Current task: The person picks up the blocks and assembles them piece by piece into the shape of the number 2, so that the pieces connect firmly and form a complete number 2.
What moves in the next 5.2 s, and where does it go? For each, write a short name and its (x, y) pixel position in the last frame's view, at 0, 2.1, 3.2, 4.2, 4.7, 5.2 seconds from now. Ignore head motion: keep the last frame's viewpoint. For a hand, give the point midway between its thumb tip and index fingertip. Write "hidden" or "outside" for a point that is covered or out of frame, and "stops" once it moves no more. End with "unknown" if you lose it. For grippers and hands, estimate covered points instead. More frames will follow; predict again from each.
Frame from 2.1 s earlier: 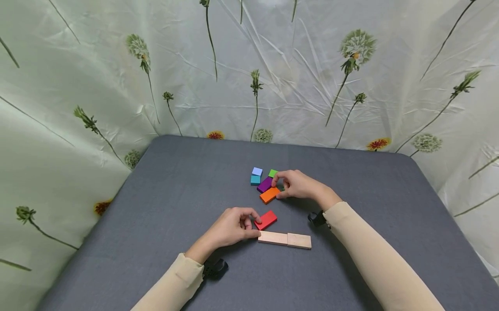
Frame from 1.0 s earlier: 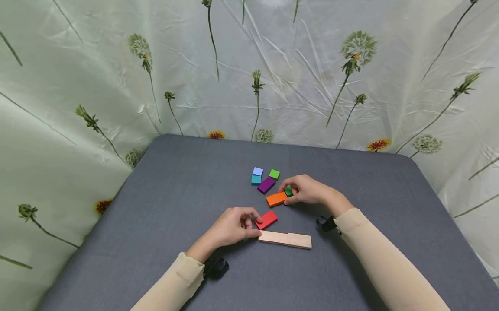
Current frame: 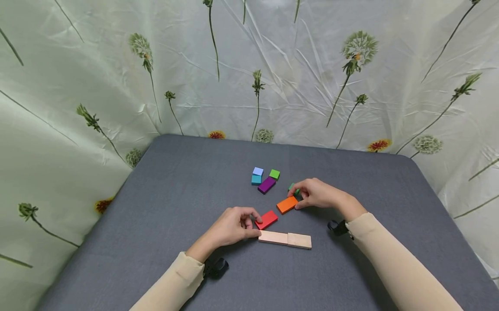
right hand: (290, 203) (285, 207) (284, 207) (287, 199) (294, 192) (295, 191)

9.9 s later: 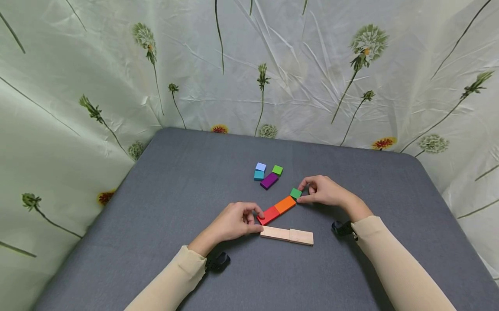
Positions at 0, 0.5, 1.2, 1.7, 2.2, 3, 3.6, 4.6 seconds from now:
right hand: (298, 198) (298, 198) (297, 194) (296, 189) (290, 180) (280, 173) (277, 172) (286, 172)

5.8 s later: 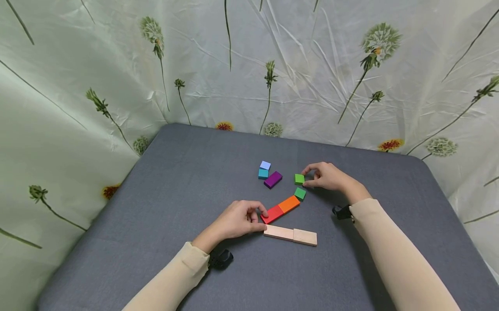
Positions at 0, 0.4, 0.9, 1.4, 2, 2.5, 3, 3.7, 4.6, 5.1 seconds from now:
right hand: (301, 180) (302, 183) (304, 184) (304, 185) (304, 185) (303, 185) (304, 183) (298, 177) (284, 173) (272, 169)

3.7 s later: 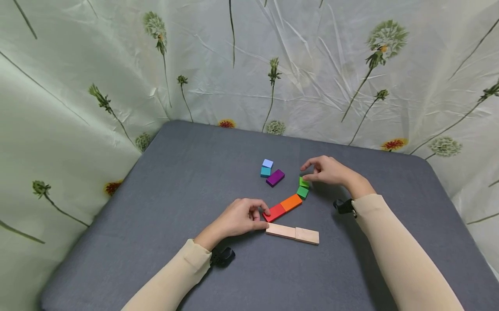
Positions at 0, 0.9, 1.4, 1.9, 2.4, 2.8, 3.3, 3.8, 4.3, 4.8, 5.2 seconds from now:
pale blue square block: (267, 163) (267, 163) (267, 163) (267, 163) (268, 164) (267, 163) (274, 163) (281, 163) (290, 165) (295, 166) (296, 166)
right hand: (301, 176) (287, 172) (275, 167) (267, 163) (266, 164) (265, 164) (271, 163) (280, 164) (289, 166) (294, 166) (295, 166)

